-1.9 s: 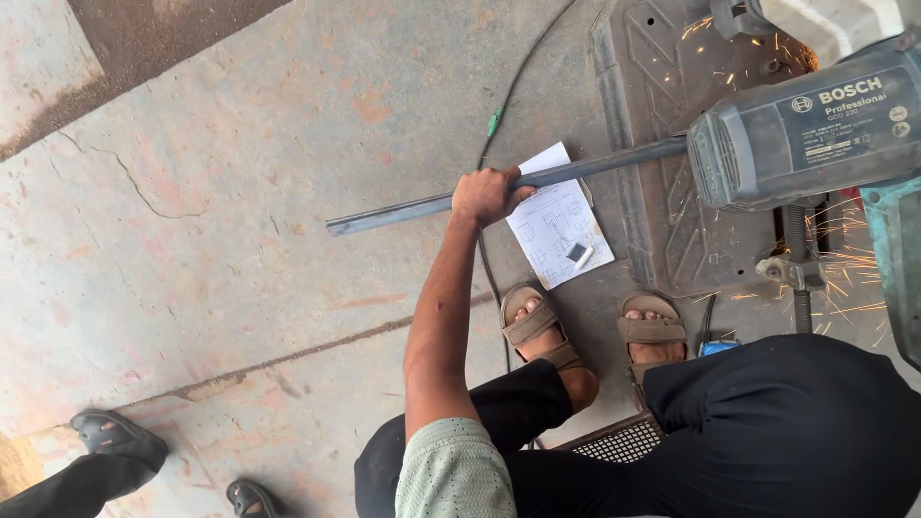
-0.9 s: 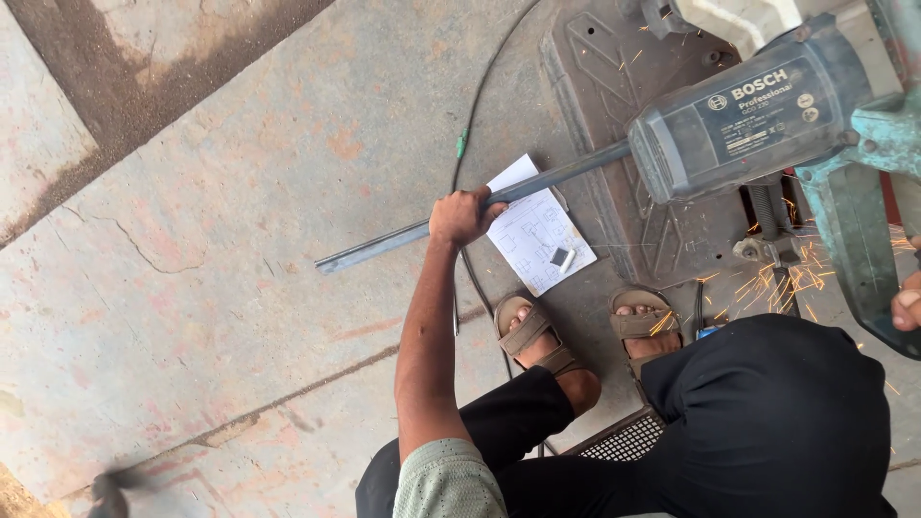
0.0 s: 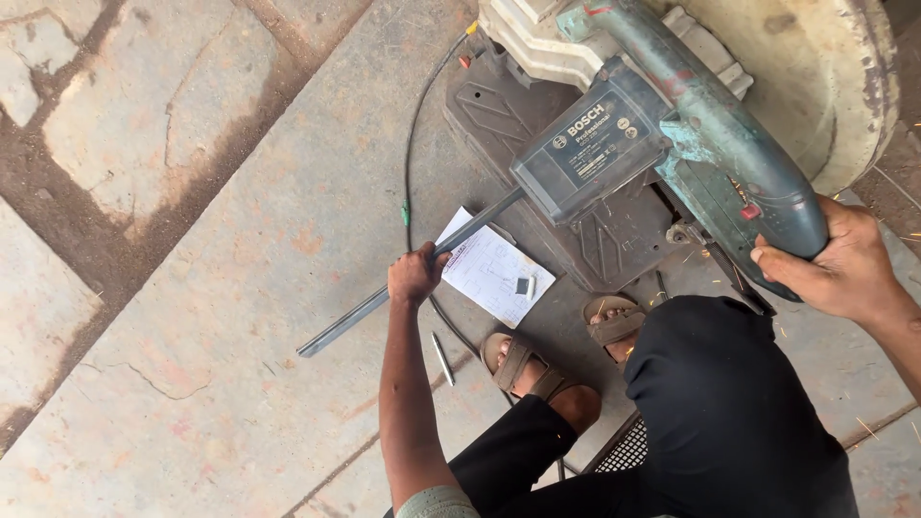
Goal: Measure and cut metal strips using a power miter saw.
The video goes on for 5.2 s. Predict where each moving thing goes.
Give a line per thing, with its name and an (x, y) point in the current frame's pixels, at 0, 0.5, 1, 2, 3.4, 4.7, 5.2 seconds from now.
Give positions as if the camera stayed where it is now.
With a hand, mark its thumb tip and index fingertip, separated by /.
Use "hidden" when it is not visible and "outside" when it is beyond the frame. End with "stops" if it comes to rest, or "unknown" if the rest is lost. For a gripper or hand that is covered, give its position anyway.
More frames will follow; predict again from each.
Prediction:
Bosch chop saw with red disc: (662, 115) (618, 43) outside outside outside outside outside
short flat metal strip: (436, 256) (467, 248) (473, 269) (508, 364) stops
short flat metal strip: (435, 252) (464, 249) (446, 284) (480, 283) (334, 296) (440, 343) (440, 349)
left hand: (451, 256)/(433, 257) (448, 282)/(440, 270) (439, 304)/(430, 305) (464, 338)/(456, 313) (445, 387)/(384, 363) (407, 397)/(409, 406) (421, 409)/(412, 400)
right hand: (759, 249)/(759, 221) (760, 80)/outside (572, 202)/(566, 198) (530, 141)/(537, 99) (482, 400)/(432, 345) outside (524, 205)/(513, 192)

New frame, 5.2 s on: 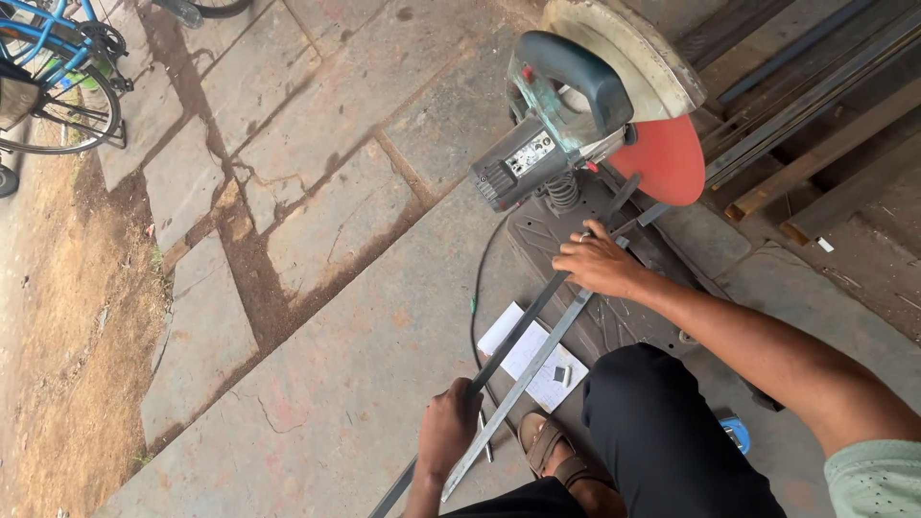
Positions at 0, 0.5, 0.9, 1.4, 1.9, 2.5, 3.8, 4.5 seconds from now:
short flat metal strip: (535, 366) (535, 366) (535, 366) (535, 366) (535, 366) (534, 383) (393, 386) (393, 386)
short flat metal strip: (497, 360) (492, 360) (499, 360) (491, 359) (471, 349) (516, 394) (555, 382) (397, 400)
left hand: (472, 389)/(468, 390) (455, 414)/(450, 417) (459, 411)/(460, 421) (460, 415)/(446, 405) (425, 393)/(426, 400) (458, 466)/(461, 456) (531, 422)/(533, 418) (404, 435)/(406, 426)
right hand: (571, 281)/(565, 270) (569, 273)/(563, 261) (570, 270)/(564, 259) (577, 266)/(570, 254) (569, 254)/(572, 250) (562, 353)/(553, 347) (699, 339)/(711, 327) (713, 324)/(718, 326)

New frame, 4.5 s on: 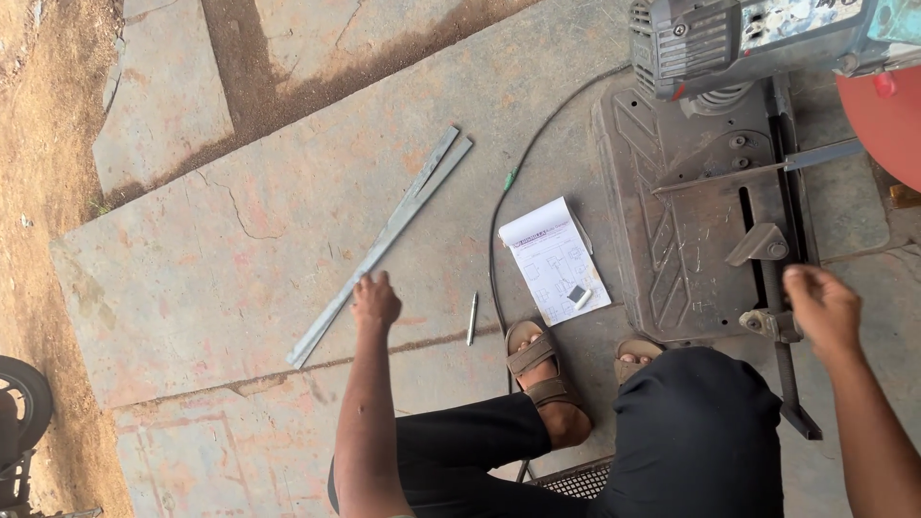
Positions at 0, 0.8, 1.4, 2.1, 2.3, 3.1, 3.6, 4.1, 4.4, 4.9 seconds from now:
long dark flat metal strip: (826, 154) (875, 226) (693, 237) (618, 224) (618, 224) (618, 224) (618, 224) (618, 224) (618, 224) (614, 241)
blue and white tape measure: hidden hidden hidden hidden hidden (636, 304) (744, 222) (728, 225) (723, 204) (725, 225)
left hand: (384, 289)/(387, 278) (481, 259)/(489, 250) (612, 276)/(609, 259) (563, 286)/(567, 275) (678, 343)/(671, 331) (569, 283)/(563, 288) (411, 284)/(397, 295) (414, 278)/(410, 285) (420, 277)/(410, 285) (562, 261)/(562, 253)
right hand: (789, 273)/(789, 274) (908, 213)/(905, 234) (588, 313)/(574, 307) (709, 355)/(699, 335) (731, 348)/(716, 326) (626, 308)/(634, 287) (722, 226)/(734, 221) (709, 230)/(717, 220) (703, 210)/(718, 203) (696, 232)/(716, 219)

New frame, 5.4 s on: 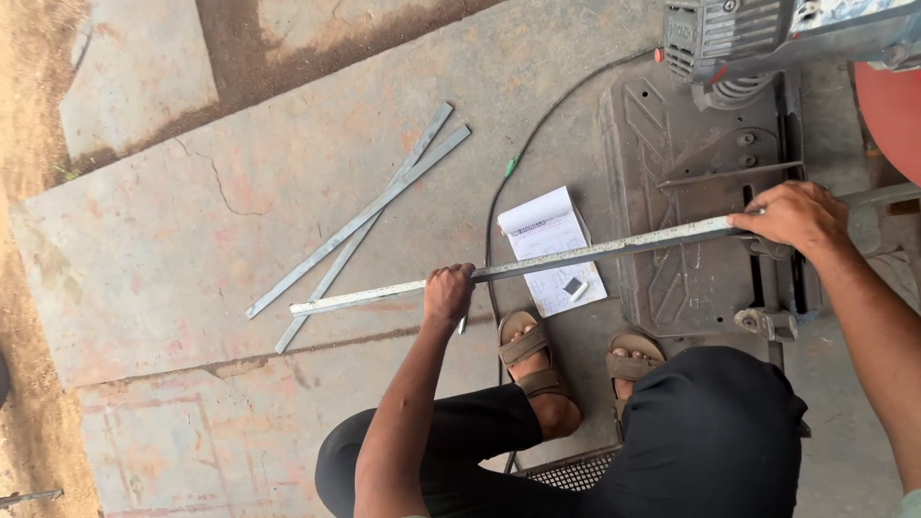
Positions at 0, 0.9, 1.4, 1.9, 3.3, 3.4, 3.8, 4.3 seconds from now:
long dark flat metal strip: (576, 256) (559, 268) (556, 265) (556, 261) (551, 270) (551, 270) (551, 268) (558, 269)
blue and white tape measure: (763, 216) (765, 228) (757, 225) (757, 223) (749, 231) stops
white chalk stick: (580, 291) (545, 231) (525, 197) (533, 203) (660, 236) (659, 237) (656, 202) (592, 223)
left hand: (473, 283)/(471, 276) (570, 296)/(569, 293) (532, 202)/(530, 187) (540, 206)/(539, 194) (673, 235)/(671, 227) (673, 235)/(671, 227) (668, 203)/(667, 188) (611, 226)/(605, 211)
right hand: (728, 228)/(751, 213) (726, 240)/(755, 228) (723, 235)/(751, 218) (722, 234)/(750, 217) (719, 243)/(745, 231) (718, 243)/(745, 232) (720, 241)/(746, 231) (726, 252)/(740, 232)

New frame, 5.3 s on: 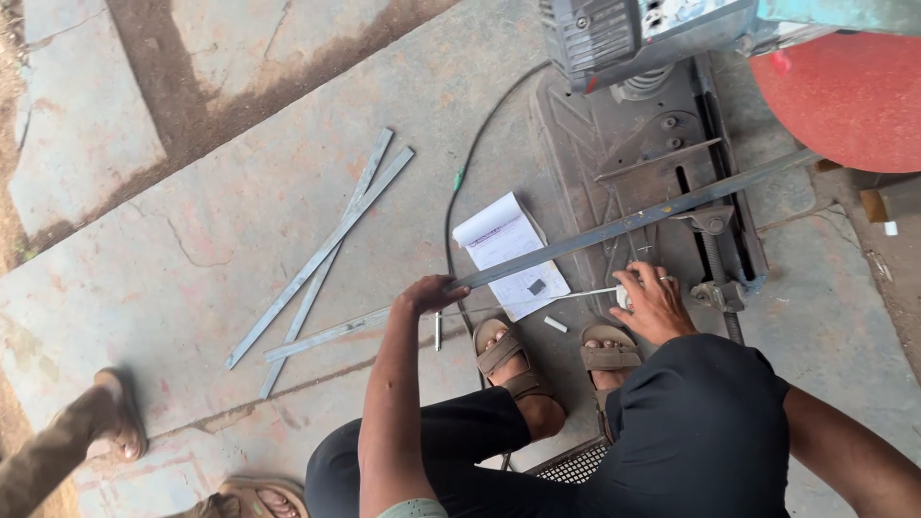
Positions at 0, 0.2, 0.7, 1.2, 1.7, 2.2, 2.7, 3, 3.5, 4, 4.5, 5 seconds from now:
Bosch chop saw with red disc: (741, 36) (741, 36) (741, 36) (824, 63) (768, 146) (780, 152) (814, 142) (768, 158) (746, 160) (734, 161) stops
long dark flat metal strip: (540, 258) (533, 255) (518, 224) (509, 220) (474, 220) (485, 218) (483, 216) (478, 218) (475, 219) (480, 218) (477, 217) (472, 217)
blue and white tape measure: (627, 295) (628, 297) (590, 297) stops
left hand: (469, 291)/(454, 291) (473, 289)/(456, 295) (507, 231)/(487, 232) (517, 227)/(500, 227) (517, 218)/(502, 217) (524, 219)/(511, 217) (521, 217)/(507, 213) (521, 217)/(507, 215) (520, 219)/(506, 217) (521, 216)/(507, 213) (518, 216)/(504, 216) (512, 213)/(498, 214)
right hand: (614, 311)/(618, 273) (614, 315)/(619, 276) (750, 279)/(767, 247) outside (895, 307)/(888, 321) outside outside outside (920, 357)/(918, 374) (875, 350)/(873, 339) (852, 334)/(863, 313) (824, 313)/(814, 342)

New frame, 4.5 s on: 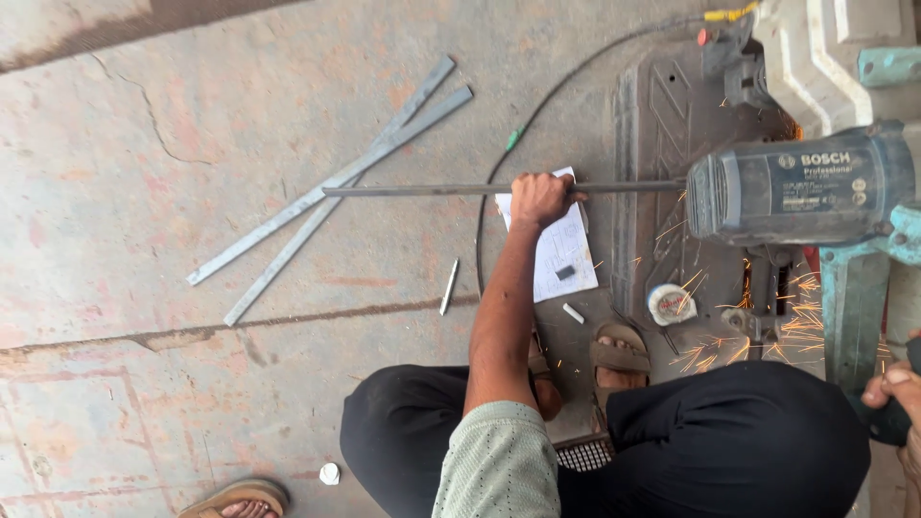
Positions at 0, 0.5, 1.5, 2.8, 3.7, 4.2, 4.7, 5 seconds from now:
Bosch chop saw with red disc: (823, 187) (809, 184) (827, 168) outside stops
long dark flat metal strip: (535, 187) (529, 186) (519, 173) (629, 273) (665, 263) (632, 269) (595, 310) (376, 173)
left hand: (586, 196)/(565, 191) (580, 190)/(558, 188) (576, 177)/(552, 176) (595, 315)/(549, 325) (494, 394)/(490, 375) (465, 403)/(463, 357) (472, 436)/(489, 418) (589, 399)/(499, 373)
right hand: (897, 372)/(907, 353) (851, 343)/(832, 367) (845, 329)/(848, 326) (644, 266)/(672, 239) (716, 235)/(741, 220) (723, 205)/(737, 190) (733, 205)/(759, 197) (675, 218)/(698, 212)

